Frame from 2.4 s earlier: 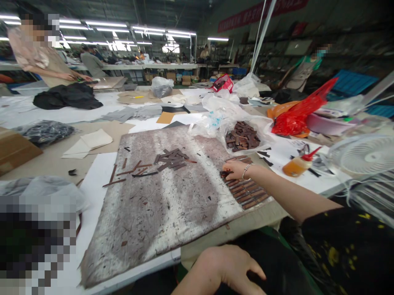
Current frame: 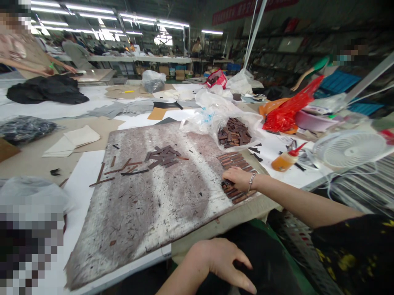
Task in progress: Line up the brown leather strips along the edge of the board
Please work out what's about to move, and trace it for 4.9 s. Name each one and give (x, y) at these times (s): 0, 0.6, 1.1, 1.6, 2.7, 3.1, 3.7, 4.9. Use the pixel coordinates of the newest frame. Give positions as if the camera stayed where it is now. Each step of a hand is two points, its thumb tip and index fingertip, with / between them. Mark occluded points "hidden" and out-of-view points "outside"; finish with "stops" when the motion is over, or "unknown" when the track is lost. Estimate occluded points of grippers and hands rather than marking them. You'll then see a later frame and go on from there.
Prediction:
bunch of brown leather strips: (227, 184) (229, 163) (231, 147) hidden hidden hidden hidden hidden
bunch of brown leather strips: hidden hidden (228, 161) (225, 161) (226, 163) (226, 163) (227, 164) (232, 187)

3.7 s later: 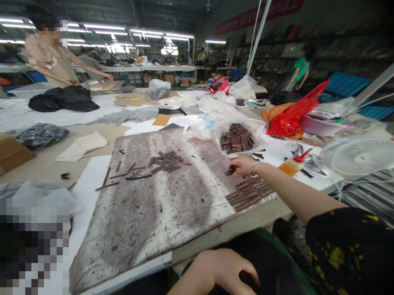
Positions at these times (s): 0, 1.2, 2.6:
bunch of brown leather strips: (231, 170) (235, 194) (242, 202)
left hand: outside/(262, 292) outside outside
right hand: (236, 175)/(232, 171) (235, 196)/(233, 194) (243, 200)/(243, 199)

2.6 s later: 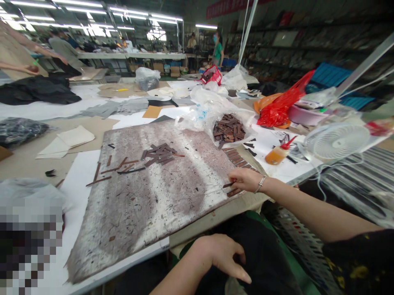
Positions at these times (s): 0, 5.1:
left hand: (252, 289)/(245, 268) (242, 263)/(239, 263)
right hand: (233, 186)/(233, 185) (238, 157)/(233, 155)

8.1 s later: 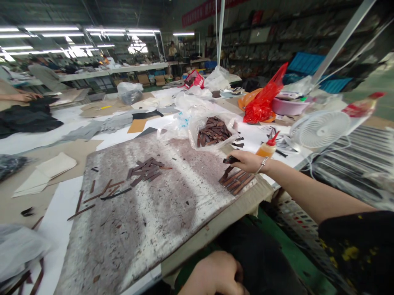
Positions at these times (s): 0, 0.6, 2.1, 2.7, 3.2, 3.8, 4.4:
bunch of brown leather strips: (231, 160) (214, 144) hidden hidden hidden hidden hidden
bunch of brown leather strips: hidden (237, 181) (222, 176) (229, 189) (238, 173) (240, 175) (243, 179)
left hand: outside/(241, 284) (238, 273)/(237, 274) outside/(237, 286) outside/(237, 285) outside/(236, 285) outside/(232, 287) outside/(229, 283)
right hand: (231, 164)/(228, 163) (212, 148)/(208, 144) (228, 174)/(224, 176) (241, 191)/(235, 187) (248, 177)/(242, 177) (250, 180)/(246, 178) (247, 181)/(246, 178)

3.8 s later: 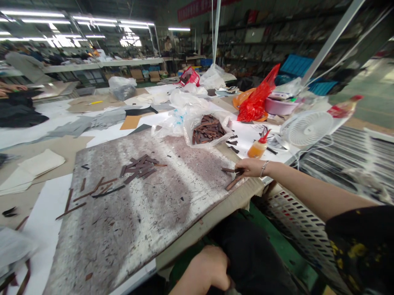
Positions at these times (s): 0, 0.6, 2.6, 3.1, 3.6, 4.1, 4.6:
brown leather strip: hidden hidden hidden hidden (133, 191) (141, 235) outside

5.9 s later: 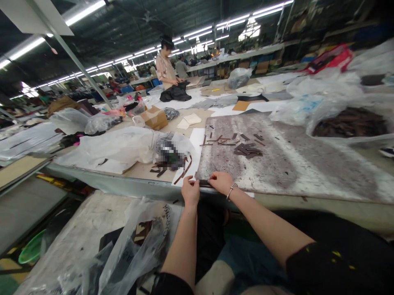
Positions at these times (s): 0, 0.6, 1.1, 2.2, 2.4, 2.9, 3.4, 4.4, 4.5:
brown leather strip: hidden hidden hidden hidden hidden (257, 154) (228, 179) (217, 183) (216, 183)
left hand: (197, 180)/(193, 176) (197, 180)/(194, 178) (196, 181)/(194, 178) (209, 189)/(212, 181) stops
right hand: (210, 180)/(210, 181) (209, 180)/(210, 181) (209, 181)/(210, 181) (235, 166)/(228, 161) (255, 156)/(250, 152) (255, 157)/(254, 153) (232, 180)/(231, 182) (221, 185)/(219, 184) (221, 185)/(219, 184)

